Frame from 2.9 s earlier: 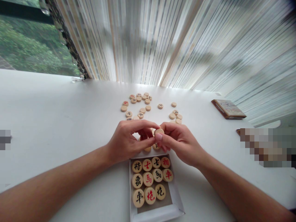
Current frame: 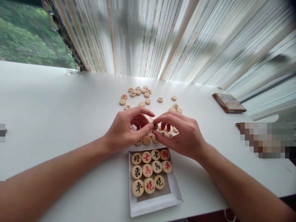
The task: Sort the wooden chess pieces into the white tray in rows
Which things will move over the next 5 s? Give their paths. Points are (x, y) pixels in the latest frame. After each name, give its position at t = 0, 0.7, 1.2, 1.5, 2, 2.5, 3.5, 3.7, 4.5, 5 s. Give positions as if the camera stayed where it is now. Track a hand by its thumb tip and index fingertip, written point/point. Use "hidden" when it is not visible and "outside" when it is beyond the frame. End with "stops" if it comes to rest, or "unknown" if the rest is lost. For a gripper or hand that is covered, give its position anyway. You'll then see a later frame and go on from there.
wooden chess piece with black 炮 character: (155, 126) (163, 130) (174, 167) (170, 182) (164, 184) (162, 184) stops
left hand: (155, 127)/(155, 119) (149, 117)/(152, 115) (148, 118)/(152, 116) (149, 118)/(152, 116) (150, 119)/(152, 117) (150, 120)/(153, 117) (150, 120)/(153, 117) (150, 120)/(153, 118) (149, 119)/(152, 118) (132, 103)/(136, 106)
right hand: (155, 129)/(154, 128) (162, 134)/(166, 130) (176, 171)/(175, 167) (175, 185)/(173, 182) (169, 188)/(168, 186) (166, 187)/(164, 184) (167, 188)/(168, 185) (168, 188)/(169, 186) (177, 156)/(180, 156) (171, 103)/(174, 110)

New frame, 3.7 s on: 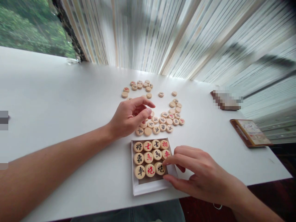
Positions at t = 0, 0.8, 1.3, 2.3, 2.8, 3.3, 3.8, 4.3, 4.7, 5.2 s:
left hand: (152, 111)/(154, 110) (151, 110)/(154, 110) (135, 95)/(138, 98) (136, 96)/(140, 101) (136, 96)/(140, 101) (136, 96)/(140, 101) (135, 95)/(139, 99) (133, 93)/(137, 97) stops
right hand: (167, 172)/(168, 170) (177, 144)/(179, 143) (172, 97)/(174, 104) (172, 101)/(172, 107) (171, 101)/(171, 108) (170, 102)/(169, 109) stops

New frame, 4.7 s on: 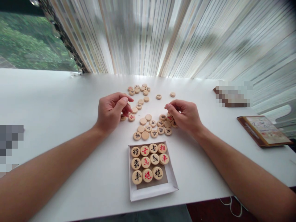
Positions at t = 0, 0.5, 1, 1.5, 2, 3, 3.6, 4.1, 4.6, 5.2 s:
wooden chess piece with red 兵 character: (180, 123) (180, 123) (180, 123) (180, 123) (180, 123) hidden (181, 122) (182, 122) (158, 115) (155, 120)
left hand: (128, 100)/(133, 103) (128, 100)/(133, 103) (128, 100)/(133, 103) (128, 100)/(134, 103) (128, 100)/(133, 104) (126, 99)/(132, 102) (127, 99)/(132, 102) (127, 99)/(132, 102) (139, 105)/(142, 105) (156, 120)/(155, 120)
right hand: (167, 105)/(167, 111) (167, 105)/(167, 111) (167, 105)/(167, 111) (168, 105)/(167, 110) (173, 96)/(171, 104) (170, 120)/(169, 119) (181, 122)/(183, 122) (180, 129)/(184, 124) (157, 118)/(156, 115) (155, 124)/(154, 118)

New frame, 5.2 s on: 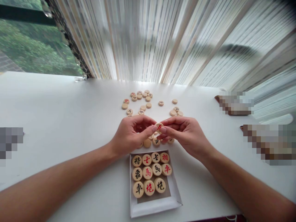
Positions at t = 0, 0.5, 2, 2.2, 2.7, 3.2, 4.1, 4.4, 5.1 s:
left hand: (160, 128)/(159, 127) (160, 128)/(159, 125) (162, 132)/(164, 122) (162, 136)/(167, 126) (163, 137)/(165, 124) (161, 137)/(169, 126) (160, 132)/(160, 124) (160, 131)/(158, 122) (162, 133)/(162, 126)
right hand: (159, 132)/(157, 126) (160, 130)/(159, 123) (159, 134)/(157, 126) (158, 138)/(160, 132) (161, 128)/(155, 130) (158, 140)/(159, 134) (160, 131)/(155, 128) (158, 136)/(158, 121) (159, 130)/(155, 128)

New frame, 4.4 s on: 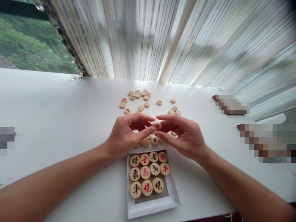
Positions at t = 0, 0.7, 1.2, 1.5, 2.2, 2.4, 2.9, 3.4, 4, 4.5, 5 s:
wooden chess piece with red 兵 character: (157, 126) (156, 127) (157, 128) (158, 131) (159, 133) (160, 134) (159, 132) (159, 132) (157, 127) (156, 128) (156, 130)
left hand: (157, 131)/(156, 121) (160, 132)/(159, 126) (160, 136)/(160, 122) (160, 139)/(160, 128) (160, 139)/(161, 131) (158, 138)/(162, 133) (159, 140)/(159, 130) (160, 139)/(159, 128) (158, 129)/(159, 123) (158, 133)/(158, 116) (158, 134)/(157, 121)
right hand: (155, 135)/(155, 121) (156, 129)/(152, 127) (157, 130)/(158, 139) (151, 145)/(159, 143) (154, 139)/(161, 145) (152, 140)/(162, 145) (156, 138)/(161, 143) (157, 136)/(161, 143) (160, 131)/(159, 131) (157, 133)/(155, 127) (158, 136)/(151, 130)

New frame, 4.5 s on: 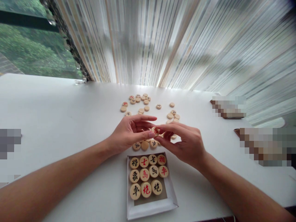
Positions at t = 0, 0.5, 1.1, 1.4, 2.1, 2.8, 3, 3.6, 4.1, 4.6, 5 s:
wooden chess piece with red 兵 character: (155, 131) (155, 133) (155, 131) (157, 131) (166, 154) (172, 189) (171, 189) (166, 192) (165, 193) (165, 188) (164, 185)
left hand: (157, 136)/(157, 119) (157, 137)/(157, 125) (159, 135)/(155, 126) (157, 131)/(154, 123) (144, 122)/(147, 126) (145, 122)/(148, 126) (145, 122)/(147, 126) (146, 124)/(148, 128) stops
right hand: (156, 136)/(155, 131) (157, 139)/(150, 133) (156, 135)/(151, 129) (159, 133)/(153, 129) (168, 159)/(164, 154) (179, 192)/(170, 190) (178, 193)/(168, 191) (172, 194)/(165, 192) (168, 194)/(164, 196) (168, 190)/(165, 194) (167, 188)/(163, 190)

